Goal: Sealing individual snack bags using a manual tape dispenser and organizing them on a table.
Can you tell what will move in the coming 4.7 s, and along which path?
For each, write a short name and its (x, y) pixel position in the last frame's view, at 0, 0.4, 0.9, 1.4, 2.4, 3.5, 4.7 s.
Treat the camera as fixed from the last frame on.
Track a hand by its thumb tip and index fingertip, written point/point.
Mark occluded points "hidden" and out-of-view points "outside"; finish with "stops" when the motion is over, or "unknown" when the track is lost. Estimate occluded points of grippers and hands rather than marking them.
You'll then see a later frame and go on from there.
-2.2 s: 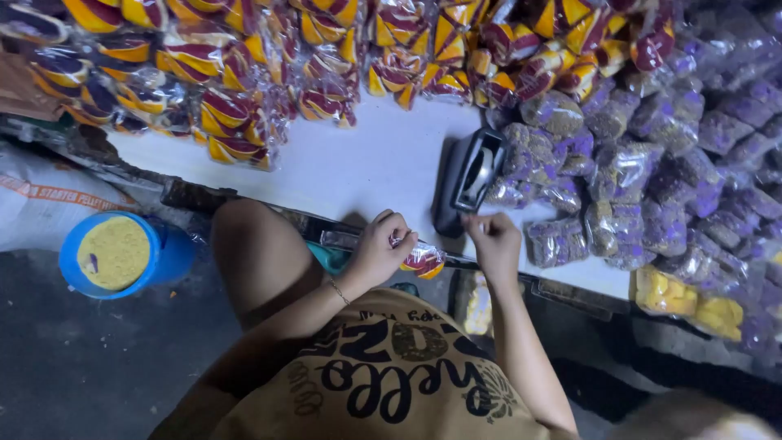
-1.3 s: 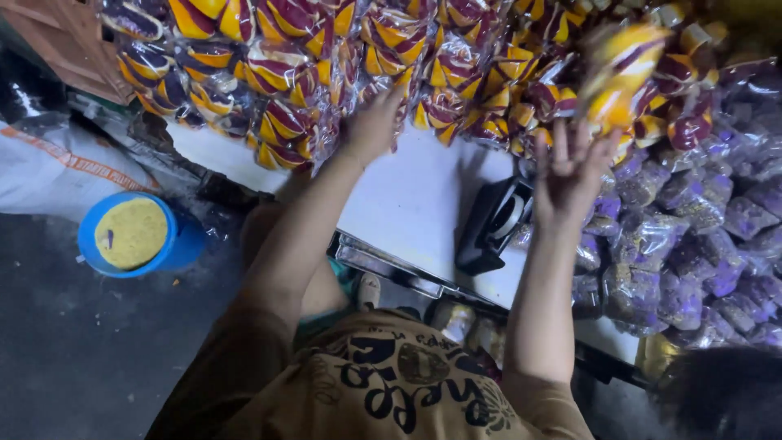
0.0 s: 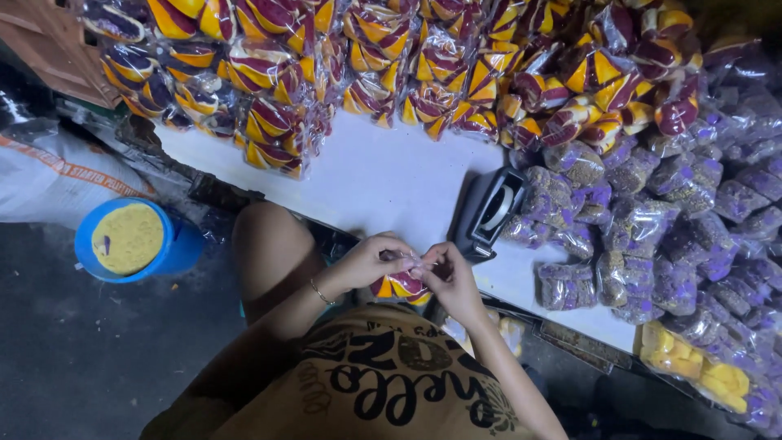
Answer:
maroon and yellow snack bag: (402, 285) (406, 297) (429, 289) (445, 270) hidden hidden hidden
maroon and yellow snack bag: hidden hidden hidden hidden outside (409, 294) (423, 291)
left hand: (417, 265)/(417, 256) (410, 287)/(404, 283) (430, 268)/(415, 268) (444, 264)/(430, 272) (327, 240)/(335, 242) (415, 292)/(414, 284) (424, 266)/(415, 251)
right hand: (414, 273)/(425, 258) (423, 285)/(422, 294) (478, 242)/(493, 258) (450, 245)/(466, 231) outside (418, 274)/(419, 252) (476, 250)/(477, 255)

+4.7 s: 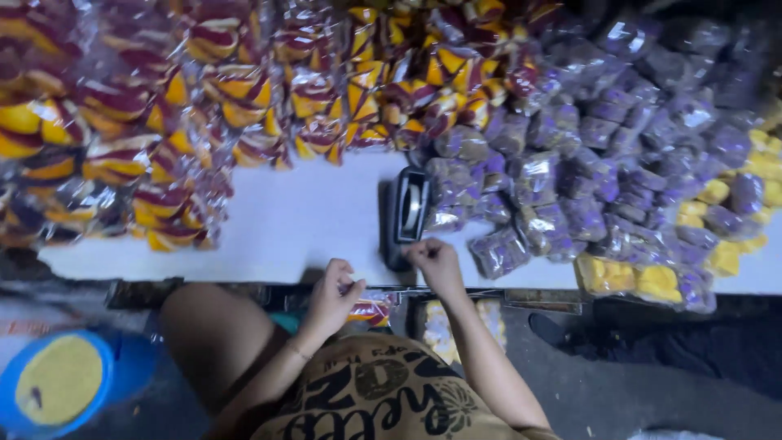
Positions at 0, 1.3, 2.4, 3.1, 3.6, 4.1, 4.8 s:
maroon and yellow snack bag: hidden hidden hidden hidden (244, 9) (277, 221) (347, 306)
left hand: (363, 285)/(350, 275) (270, 288)/(277, 278) (285, 280)/(290, 277) (288, 282)/(288, 280) (253, 312)/(260, 308) (247, 226)/(244, 212) (348, 285)/(346, 288)
right hand: (405, 252)/(408, 255) (366, 242)/(358, 234) (365, 283)/(343, 263) (340, 294)/(335, 268) (226, 13)/outside (299, 172)/(296, 178) (357, 270)/(342, 268)

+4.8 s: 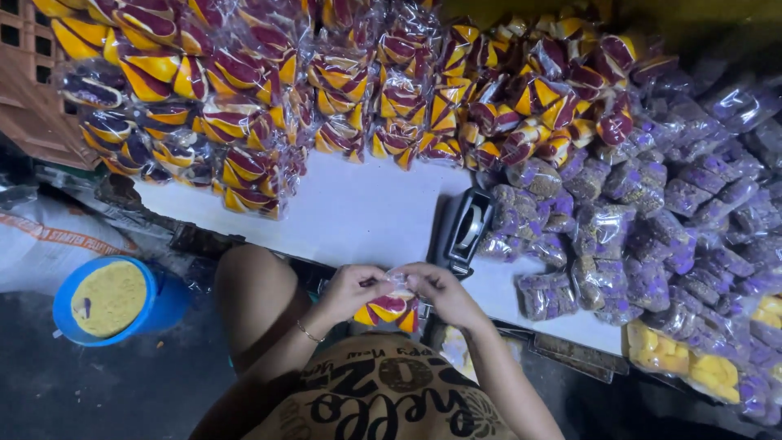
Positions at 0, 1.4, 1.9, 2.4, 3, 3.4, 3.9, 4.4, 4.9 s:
maroon and yellow snack bag: (389, 308) (410, 302) (401, 289) hidden hidden hidden hidden hidden hidden
maroon and yellow snack bag: hidden hidden hidden (353, 16) (383, 268) (381, 310) (381, 320) (399, 329) (408, 305)
left hand: (395, 288)/(391, 291) (409, 280)/(400, 276) (387, 256)/(383, 251) (350, 249)/(349, 232) (367, 240)/(370, 244) (386, 261)/(385, 279) (391, 300)/(390, 293) (396, 311)/(386, 311) (399, 279)/(391, 277)
right hand: (407, 276)/(394, 270) (458, 292)/(459, 291) (397, 305)/(401, 269) (336, 7)/outside (392, 243)/(408, 211) (385, 297)/(387, 294) (388, 310)/(397, 290) (407, 305)/(414, 321) (461, 284)/(467, 287)

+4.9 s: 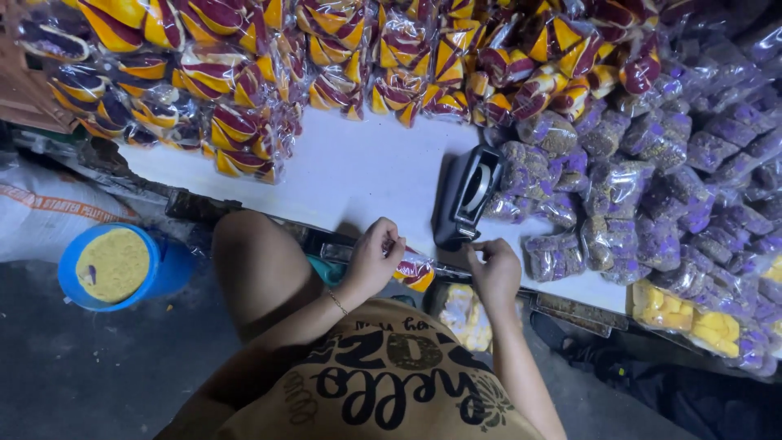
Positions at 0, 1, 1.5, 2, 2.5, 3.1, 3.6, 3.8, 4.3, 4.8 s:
maroon and yellow snack bag: hidden outside (362, 176) (375, 277) (389, 269) (398, 287) (418, 270) (416, 261) (410, 247) (419, 211)
left hand: (403, 243)/(395, 242) (357, 229)/(339, 199) (356, 183)/(346, 159) (400, 234)/(400, 242) (394, 257)/(389, 252) (400, 274)/(390, 276) (413, 247)/(394, 253) (407, 240)/(390, 248) (402, 223)/(386, 231) (414, 203)/(406, 211)
right hand: (467, 247)/(472, 251) (353, 4)/outside (396, 117)/(398, 123) (388, 266)/(388, 266) (407, 249)/(412, 238) (409, 266)/(411, 277) (467, 225)/(475, 236) (461, 242)/(464, 245) (462, 251)/(463, 263) (418, 186)/(424, 165)

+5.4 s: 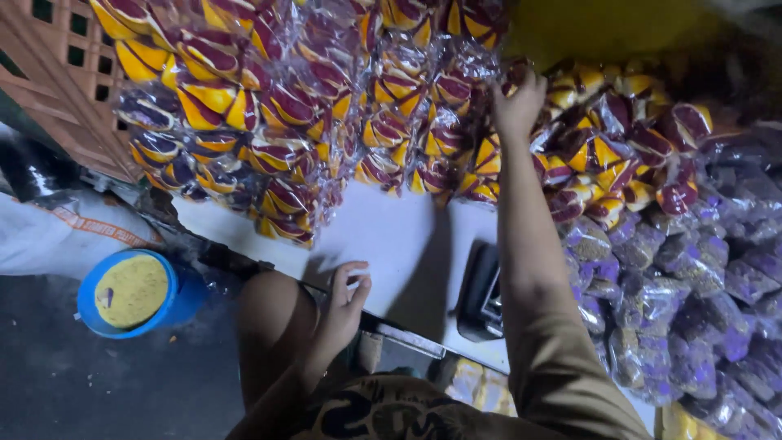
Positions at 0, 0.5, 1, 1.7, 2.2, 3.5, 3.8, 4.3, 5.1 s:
maroon and yellow snack bag: (458, 89) (406, 251) (409, 358) (416, 376) (437, 381) (651, 75) (635, 56) hidden hidden
maroon and yellow snack bag: (447, 132) (447, 132) (447, 132) (447, 132) (447, 132) (447, 132) (451, 129) (424, 321) (427, 368)
left hand: (364, 280)/(366, 268) (406, 266)/(399, 248) (425, 320)/(421, 332) (421, 368)/(416, 344) (432, 351)/(416, 355) (380, 291)/(383, 285) (369, 278)/(377, 280) (414, 289)/(416, 302) (442, 368)/(443, 363)
right hand: (488, 76)/(514, 68) (439, 215)/(442, 221) (419, 349)/(425, 356) (424, 368)/(422, 362) (488, 336)/(515, 326) (486, 124)/(508, 108) (476, 126)/(472, 133) (424, 332)/(428, 304) (448, 336)/(449, 325)

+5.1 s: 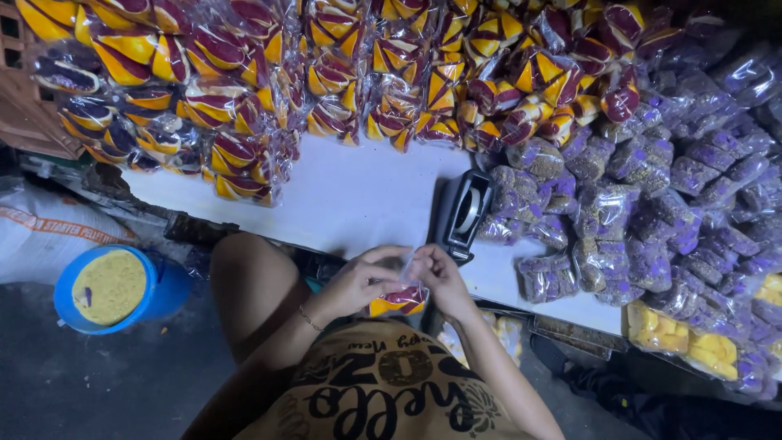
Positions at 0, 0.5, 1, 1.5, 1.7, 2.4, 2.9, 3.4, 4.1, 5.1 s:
maroon and yellow snack bag: (397, 297) (389, 308) (405, 304) (416, 287) (416, 283) outside outside hidden hidden hidden
maroon and yellow snack bag: (391, 122) (391, 122) (391, 122) (391, 122) (391, 122) (390, 112) (380, 224) (381, 292) (385, 302) (400, 279)
left hand: (404, 288)/(406, 285) (392, 307)/(390, 304) (401, 284)/(390, 283) (403, 261)/(400, 257) (412, 268)/(409, 270) (351, 241)/(344, 229) (362, 211)/(364, 206) (394, 273)/(388, 266) (390, 294)/(386, 289) (392, 253)/(378, 263)
right hand: (412, 264)/(412, 254) (397, 304)/(399, 303) (459, 260)/(476, 249) (437, 284)/(439, 282) (427, 265)/(441, 243) (406, 109)/(422, 106) (404, 189)/(408, 193) (388, 275)/(396, 278) (391, 290)/(391, 289) (419, 278)/(423, 273)

